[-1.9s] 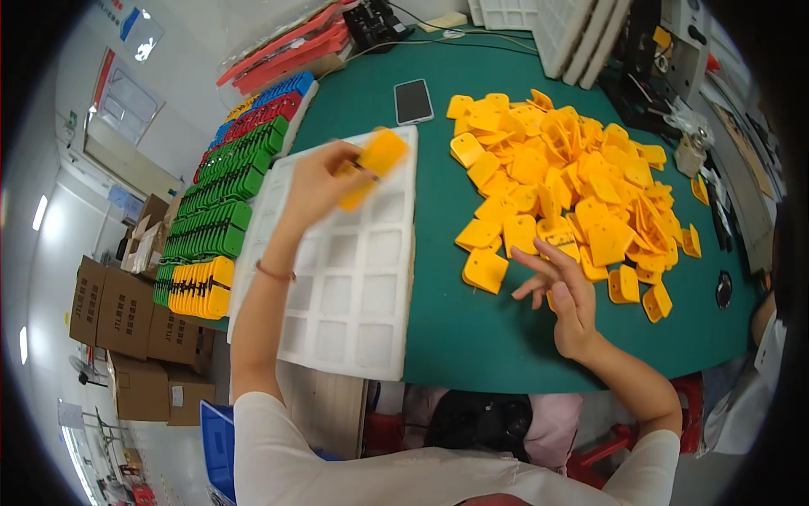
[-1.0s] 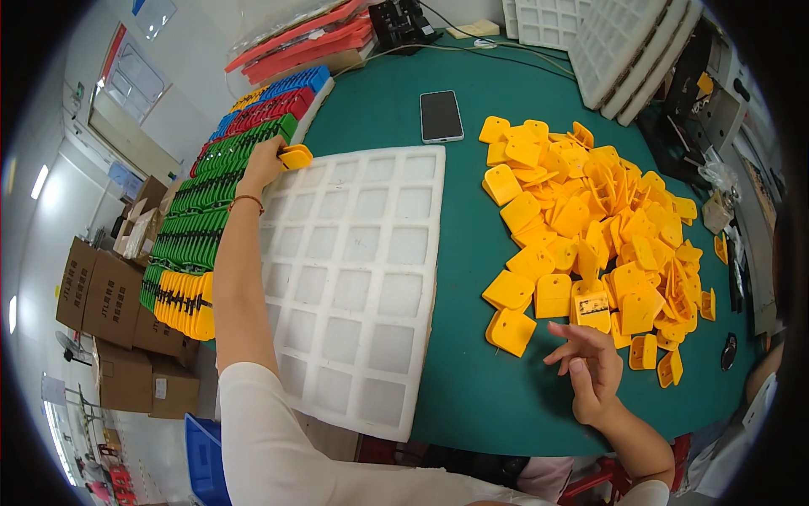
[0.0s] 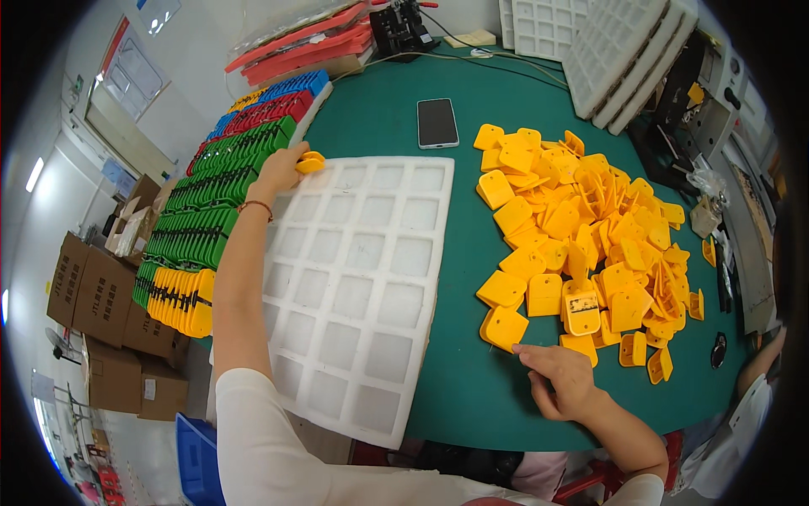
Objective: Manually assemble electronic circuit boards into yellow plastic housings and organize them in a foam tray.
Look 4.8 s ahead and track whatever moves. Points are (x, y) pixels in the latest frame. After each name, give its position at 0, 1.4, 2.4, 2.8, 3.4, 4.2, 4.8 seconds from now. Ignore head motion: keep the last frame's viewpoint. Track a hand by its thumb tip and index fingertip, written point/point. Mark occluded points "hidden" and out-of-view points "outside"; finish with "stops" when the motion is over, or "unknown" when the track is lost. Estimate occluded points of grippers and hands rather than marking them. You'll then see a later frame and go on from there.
black round watch body: (718, 350) (718, 350) (718, 350) (718, 350) (718, 350) (718, 350) (624, 333)
left hand: (299, 175)/(305, 155) (433, 321)/(446, 278) (382, 191)/(365, 168) (309, 151)/(323, 133) (291, 158)/(300, 149) (430, 381)/(435, 367) (522, 345)/(543, 343)
right hand: (536, 372)/(526, 355) (617, 373)/(614, 365) (706, 346)/(714, 323) (710, 344)/(717, 322) (701, 355)/(708, 333) (707, 360)/(737, 348) (600, 355)/(642, 291)

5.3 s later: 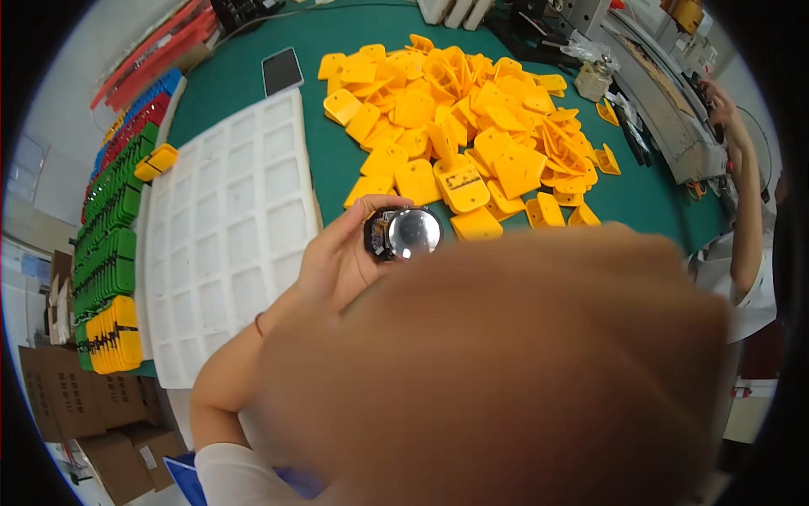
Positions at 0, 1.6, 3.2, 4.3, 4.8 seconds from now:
black round watch body: (399, 235) (391, 234) (401, 239) (409, 248) (406, 268)
left hand: (359, 195)/(407, 203) (357, 202)/(407, 195) (397, 253)/(408, 195) (403, 264)/(404, 233) (407, 275)/(403, 254)
right hand: (385, 352)/(358, 268) (492, 302)/(491, 245) (421, 266)/(411, 226) (424, 259)/(426, 225) (420, 283)/(428, 262)

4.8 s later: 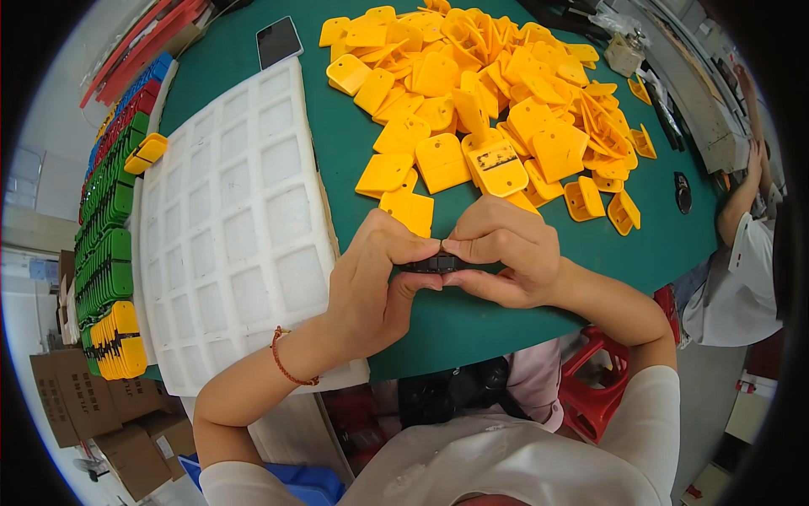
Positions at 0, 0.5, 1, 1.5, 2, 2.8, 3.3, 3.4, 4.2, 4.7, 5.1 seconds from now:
black round watch body: (435, 263) (435, 271) (439, 257) (426, 252) (370, 193) (369, 180) (393, 204) (390, 200) (418, 222) (412, 221) (409, 224)
yellow plastic clip: (407, 211) (407, 211) (407, 211) (407, 211) (416, 216) (460, 164) (433, 201) (434, 221) (399, 255) stops
yellow plastic clip: hidden hidden hidden hidden hidden hidden hidden hidden (486, 157) (450, 196) (447, 209)
left hand: (435, 268)/(432, 246) (422, 267)/(435, 253) (442, 272)/(439, 238) (430, 269)/(409, 211) (350, 194)/(369, 160) (365, 195)/(345, 172) (392, 222)/(370, 187) (386, 220)/(371, 180) (431, 243)/(405, 198) (432, 244)/(401, 193) (433, 246)/(408, 197)
right hand: (450, 278)/(461, 254) (446, 290)/(469, 272) (455, 271)/(477, 255) (455, 255)/(460, 234) (444, 253)/(398, 233) (490, 184)/(491, 147) (467, 223)/(472, 190) (475, 232)/(469, 185) (496, 166)/(505, 147) (473, 192)/(466, 166) (460, 209)/(457, 179)

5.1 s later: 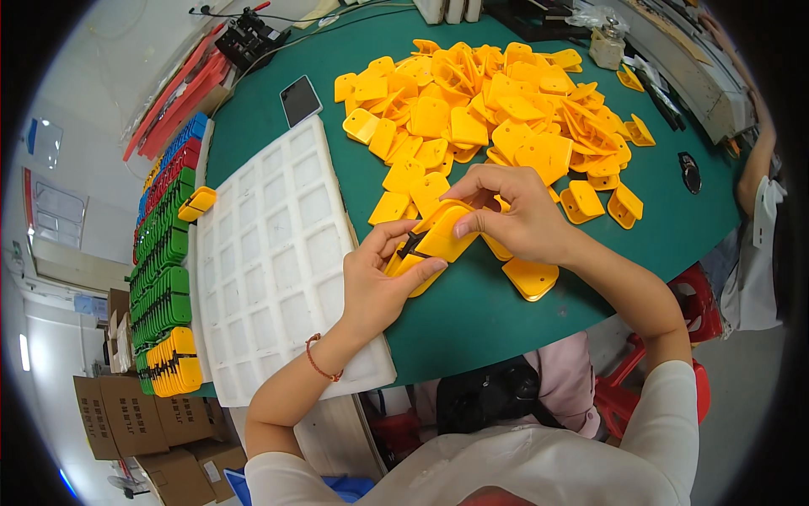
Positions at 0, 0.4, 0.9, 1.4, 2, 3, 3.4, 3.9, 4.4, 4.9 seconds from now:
black round watch body: (416, 247) (418, 245) (207, 215) (195, 210) (190, 208) (193, 214) stops
black round watch body: (690, 172) (690, 172) (690, 172) hidden hidden (464, 261) (419, 246) (431, 234) (438, 239) (437, 243)
yellow plastic clip: (410, 271) (411, 273) (214, 232) hidden hidden (188, 222) stops
yellow plastic clip: (446, 230) (443, 224) (229, 192) (211, 202) (203, 203) stops
left hand: (441, 263)/(417, 225) (412, 236)/(425, 213) (225, 220)/(217, 201) (199, 219)/(195, 203) (186, 214)/(179, 200) (408, 236)/(457, 225) (384, 217)/(424, 213) (390, 223)/(429, 205) (416, 245)/(429, 209) (421, 255)/(429, 210)
right hand: (458, 228)/(452, 204) (458, 226)/(449, 198) (567, 221)/(539, 194) (643, 184)/(614, 160) (692, 170)/(674, 134) (492, 281)/(469, 192) (458, 270)/(426, 211) (463, 263)/(443, 222) (464, 264)/(442, 236) (464, 262)/(443, 239)

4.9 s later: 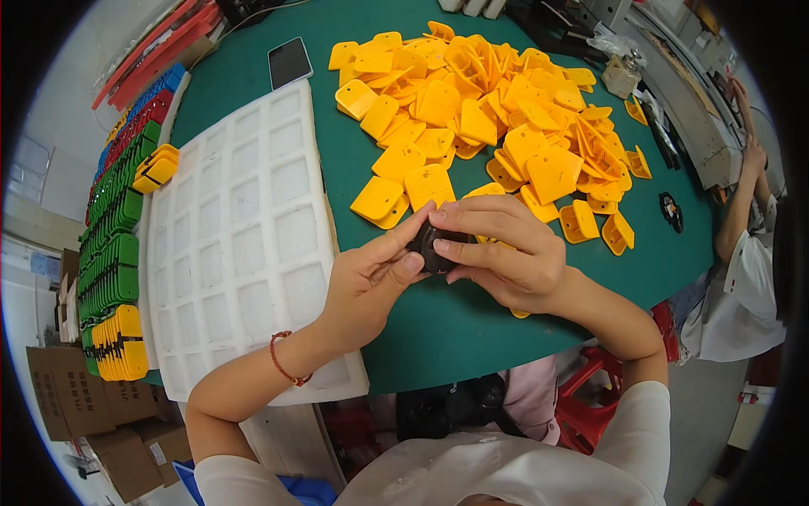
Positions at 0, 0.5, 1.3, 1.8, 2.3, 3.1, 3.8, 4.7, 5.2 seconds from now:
black round watch body: (437, 247) (436, 249) (445, 285) (454, 288) (414, 249) (404, 226) (411, 236) (451, 265) (446, 280)
yellow plastic clip: hidden hidden (486, 206) (486, 206) (484, 214) (468, 218) (398, 282) (431, 290) (413, 302)
yellow plastic clip: (429, 186) (429, 186) (429, 186) (429, 186) (429, 186) (429, 186) (433, 196) (459, 233) (469, 238)
left hand: (418, 257)/(430, 207) (419, 262)/(428, 209) (429, 285)/(448, 268) (435, 291)/(453, 270) (418, 266)/(411, 225) (403, 241)/(380, 213) (394, 234)/(411, 207) (451, 289)/(431, 222) (418, 220)/(467, 236)
right hand: (461, 270)/(448, 244) (459, 271)/(451, 248) (455, 297)/(472, 278) (459, 300)/(480, 282) (475, 219)/(475, 194) (493, 225)/(506, 199) (445, 208)/(437, 173) (462, 222)/(465, 192) (476, 216)/(481, 181)

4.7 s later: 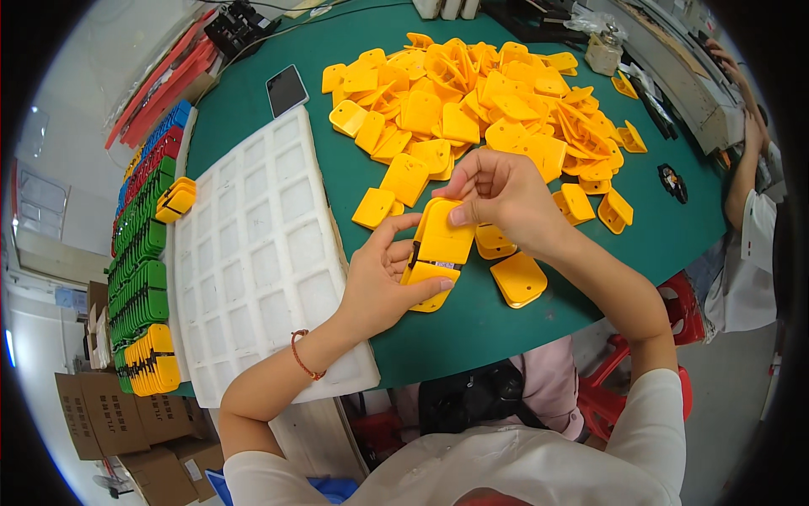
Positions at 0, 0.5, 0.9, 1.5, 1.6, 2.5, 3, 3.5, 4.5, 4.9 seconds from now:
black round watch body: (434, 259) (418, 267) (360, 297) (161, 214) (168, 212) stops
black round watch body: (673, 183) (673, 183) (673, 183) (673, 183) (673, 183) (673, 183) (673, 183) (611, 155) (421, 227) (419, 225)
yellow plastic clip: (427, 286) (406, 295) (355, 326) hidden hidden hidden (167, 226) stops
yellow plastic clip: (445, 230) (441, 232) (390, 257) (178, 206) stops
left hand: (449, 284)/(427, 224) (406, 223)/(458, 233) (374, 258)/(437, 262) (165, 221)/(164, 206) (169, 221)/(169, 208) (166, 220)/(164, 204) (316, 243)/(336, 220) (444, 274)/(467, 261) (381, 209)/(417, 198) (381, 209)/(415, 193)
right hand: (451, 220)/(450, 192) (453, 213)/(455, 180) (420, 232)/(421, 192) (604, 191)/(590, 125) (616, 192)/(603, 131) (697, 195)/(695, 162) (665, 214)/(693, 166) (596, 180)/(613, 114) (463, 257)/(438, 204) (463, 255)/(438, 202)

